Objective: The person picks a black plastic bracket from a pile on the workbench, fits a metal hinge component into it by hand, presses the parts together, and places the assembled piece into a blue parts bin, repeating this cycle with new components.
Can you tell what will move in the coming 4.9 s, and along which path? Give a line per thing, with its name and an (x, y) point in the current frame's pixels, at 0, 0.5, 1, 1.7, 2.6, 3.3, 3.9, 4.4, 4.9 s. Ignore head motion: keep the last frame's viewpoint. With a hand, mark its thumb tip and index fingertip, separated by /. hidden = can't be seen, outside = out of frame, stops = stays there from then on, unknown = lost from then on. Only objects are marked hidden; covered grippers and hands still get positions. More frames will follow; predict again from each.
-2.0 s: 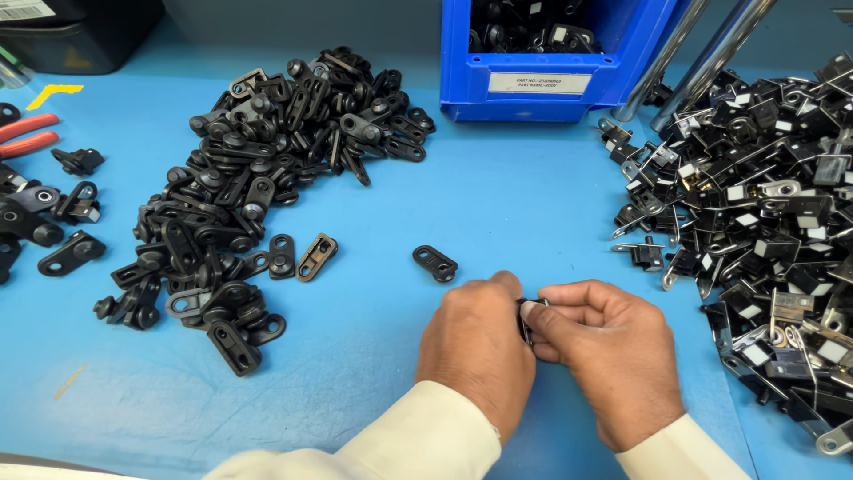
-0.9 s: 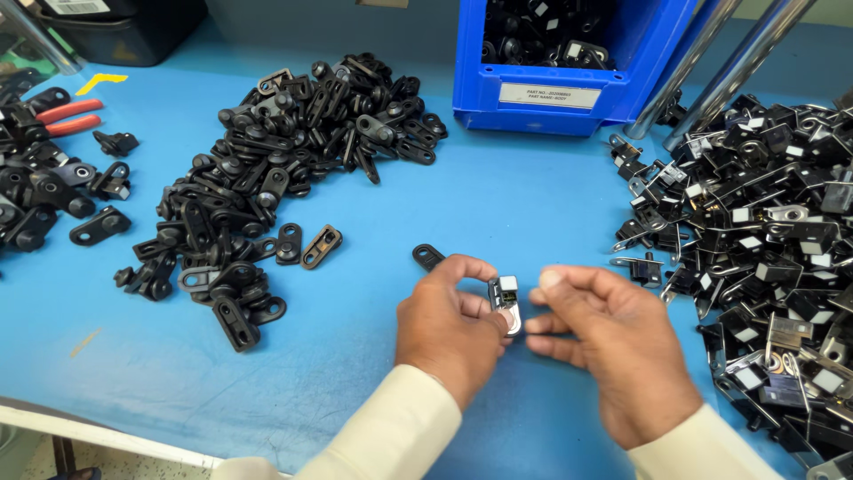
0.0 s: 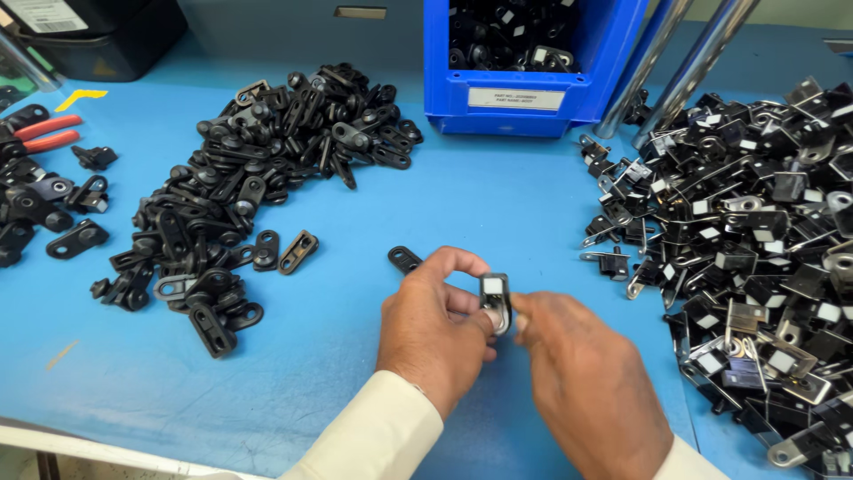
black bracket and metal hinge assembly: (494, 301) (525, 303) (544, 309) (550, 353) (529, 336) (507, 350) hidden hidden hidden
black plastic bracket: (405, 260) (405, 260) (405, 260) (405, 260) (405, 260) (405, 260) (405, 260) (396, 273) (398, 297)
metal hinge with black block: (610, 264) (610, 264) (610, 264) (610, 264) (610, 264) (610, 264) (610, 264) (595, 251) (562, 252)
left hand: (498, 313)/(492, 282) (526, 318)/(517, 281) (553, 321)/(526, 294) (550, 356)/(516, 345) (516, 319)/(517, 334) (498, 365)/(494, 337) (337, 250)/(345, 219) (357, 272)/(344, 269) (353, 276)/(348, 270)
right hand: (522, 326)/(521, 310) (549, 324)/(533, 331) (571, 345)/(558, 344) (584, 346)/(575, 359) (559, 349)/(542, 339) (525, 325)/(519, 337) (593, 212)/(588, 198) (559, 253)/(569, 229) (529, 259)/(550, 236)

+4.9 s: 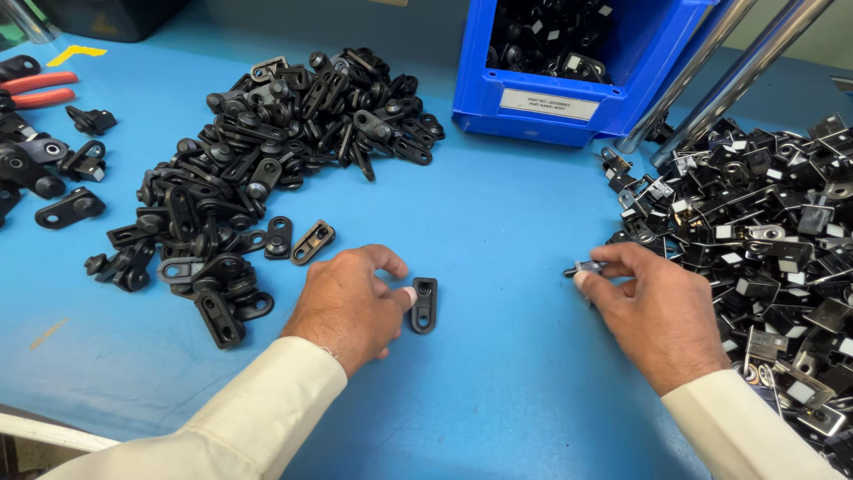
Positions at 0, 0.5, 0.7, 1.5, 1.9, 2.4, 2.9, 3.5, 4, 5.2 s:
black plastic bracket: (424, 304) (494, 321) (507, 333) (505, 316) (519, 314) (516, 299) (522, 300) (530, 309) (528, 306) (516, 286)
metal hinge with black block: (586, 271) (517, 302) (517, 313) (516, 314) (522, 305) (525, 301) (524, 302) (527, 298) (527, 299) (508, 278)
left hand: (413, 290)/(403, 282) (481, 293)/(466, 302) (490, 305)/(482, 311) (495, 292)/(491, 304) (508, 321)/(502, 306) (534, 314)/(512, 291) (537, 313)/(519, 291) (563, 321)/(544, 289) (552, 321)/(544, 293) (536, 297)/(511, 271)
right hand: (581, 284)/(599, 262) (520, 316)/(530, 292) (521, 316)/(532, 296) (525, 326)/(525, 285) (526, 310)/(533, 292) (551, 300)/(541, 294) (551, 299)/(550, 290) (573, 297)/(563, 318) (569, 307)/(564, 316) (551, 315)/(535, 320)

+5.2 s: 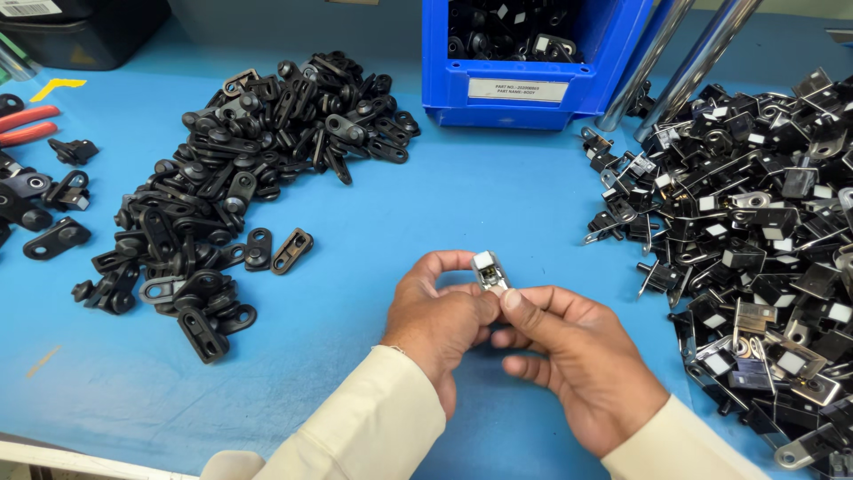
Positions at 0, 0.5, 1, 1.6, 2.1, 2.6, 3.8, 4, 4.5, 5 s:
black plastic bracket: (490, 276) (488, 275) (513, 303) (504, 287) (513, 294) (480, 300) (532, 30) stops
metal hinge with black block: (488, 268) (479, 270) (509, 310) (506, 288) (513, 293) (467, 304) hidden hidden hidden hidden
black plastic bracket: (292, 251) (292, 251) (292, 251) (292, 251) (292, 251) (292, 251) (435, 296) (433, 296) (452, 311) (459, 326)
metal hinge with black block: hidden hidden hidden hidden hidden hidden (554, 229) (554, 229) (553, 240) (575, 275)
left hand: (496, 287)/(473, 263) (497, 285)/(464, 268) (494, 288)/(501, 301) (488, 273)/(492, 285) (504, 327)/(487, 280) (447, 324)/(450, 299) (419, 286)/(411, 280) (413, 283)/(405, 283) (428, 297)/(420, 301) (437, 304)/(431, 315)
right hand: (517, 303)/(503, 310) (515, 304)/(504, 306) (531, 310)/(523, 320) (541, 306)/(525, 310) (547, 301)/(533, 297) (497, 293)/(486, 294) (584, 233)/(578, 208) (584, 249)/(579, 214) (567, 246)/(554, 224) (587, 279)/(596, 262)

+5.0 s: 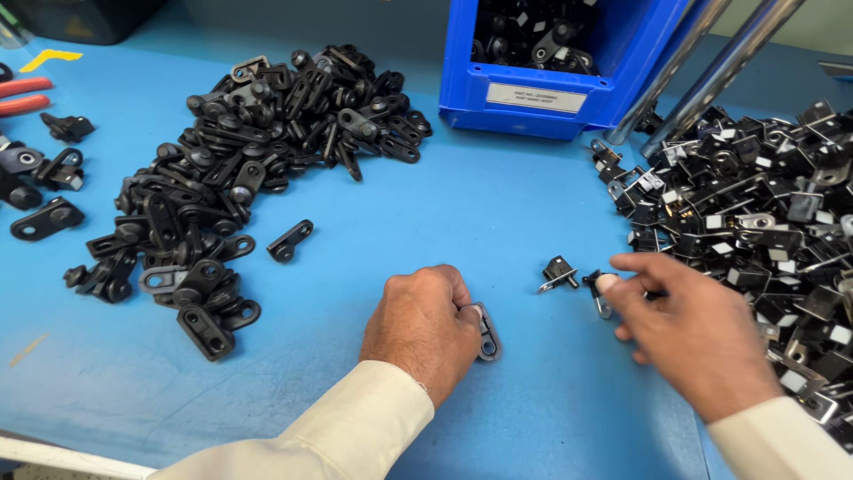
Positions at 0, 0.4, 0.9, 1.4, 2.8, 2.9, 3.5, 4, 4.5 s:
black plastic bracket: (484, 333) (504, 329) (533, 342) (531, 335) (541, 318) (544, 317) (566, 325) (595, 353) (600, 353)
metal hinge with black block: (600, 288) (591, 301) (565, 316) (549, 329) (555, 320) (557, 319) (580, 323) (599, 343) (608, 342)
left hand: (472, 312)/(464, 323) (483, 314)/(477, 320) (507, 324)/(500, 332) (515, 326)/(505, 348) (557, 336)/(526, 308) (552, 333)/(525, 311) (570, 347)/(564, 303) (619, 375)/(604, 327) (623, 372)/(610, 332)
right hand: (613, 293)/(619, 277) (595, 307)/(608, 277) (564, 336)/(578, 304) (547, 341)/(563, 312) (572, 315)/(563, 309) (574, 315)/(563, 309) (585, 323)/(577, 307) (615, 332)/(606, 352) (624, 341)/(614, 360)

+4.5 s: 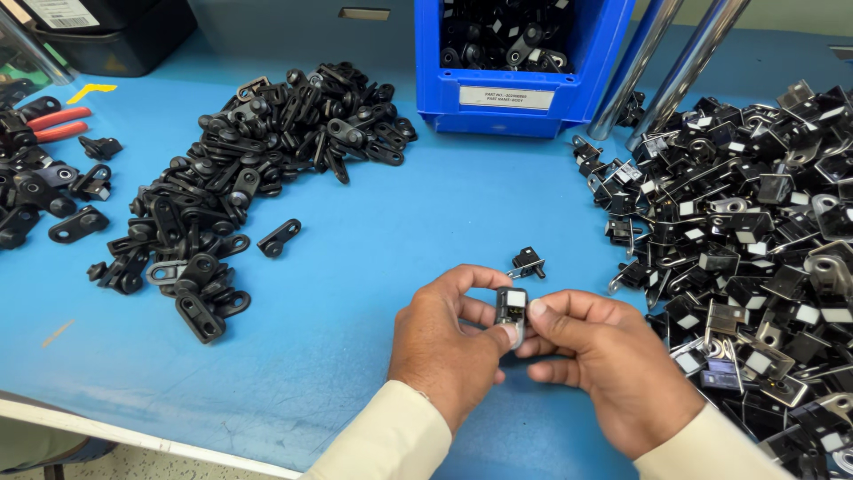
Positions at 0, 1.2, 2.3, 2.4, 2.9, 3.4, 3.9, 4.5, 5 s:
black plastic bracket: (508, 317) (511, 313) (360, 294) (358, 301) (324, 271) (333, 287) (313, 283) (374, 310) hidden
metal hinge with black block: (513, 307) (505, 304) (367, 296) (361, 306) (330, 270) (338, 281) (320, 283) (371, 303) hidden
black plastic bracket: (279, 237) (279, 237) (279, 237) (279, 237) (279, 237) (279, 237) (279, 237) (279, 237) (304, 227)
left hand: (517, 330)/(511, 295) (523, 323)/(494, 294) (335, 288)/(362, 291) (327, 293)/(353, 290) (313, 268)/(331, 270) (306, 294)/(328, 274) (294, 289)/(309, 274) (344, 307)/(350, 282) (260, 221)/(256, 200)
right hand: (536, 308)/(528, 327) (546, 352)/(541, 339) (393, 299)/(390, 312) (378, 308)/(377, 319) (353, 298)/(353, 304) (369, 283)/(371, 284) (338, 289)/(346, 285) (403, 267)/(405, 276) (500, 230)/(499, 205)

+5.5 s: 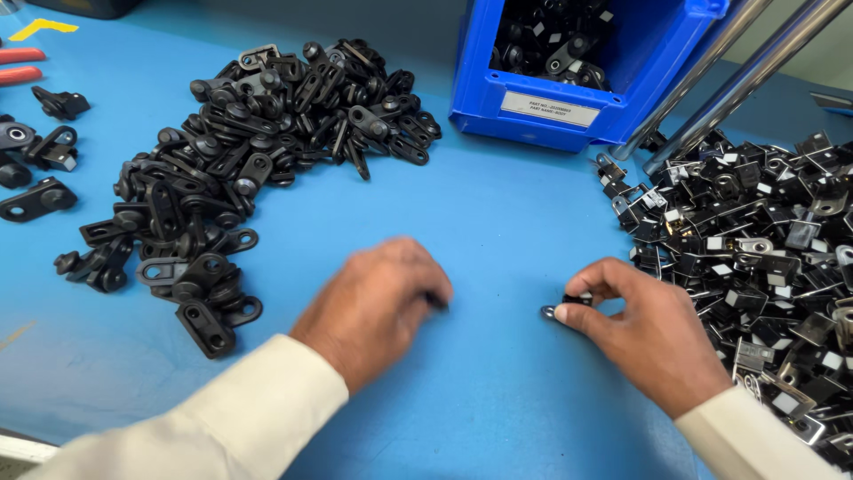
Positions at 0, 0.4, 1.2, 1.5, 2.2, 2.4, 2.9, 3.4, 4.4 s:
black plastic bracket: (435, 299) (420, 314) (418, 317) (452, 327) (496, 337) (493, 336) (499, 328) (505, 321) (496, 313)
metal hinge with black block: (569, 307) (549, 331) (559, 331) (549, 313) (511, 335) (508, 335) (518, 327) (510, 323) (491, 304)
left hand: (416, 301)/(443, 281) (405, 297)/(397, 262) (412, 303)/(406, 293) (434, 313)/(424, 321) (486, 334)/(475, 350) (486, 332)/(474, 347) (502, 344)/(500, 338) (526, 347)/(502, 311) (525, 331)/(514, 298)
right hand: (559, 315)/(575, 298) (561, 339)/(547, 318) (542, 345)/(561, 312) (539, 329)/(558, 306) (513, 348)/(532, 315) (515, 353)/(524, 320) (521, 337)/(530, 319) (542, 326)/(534, 327) (562, 312)/(550, 316)

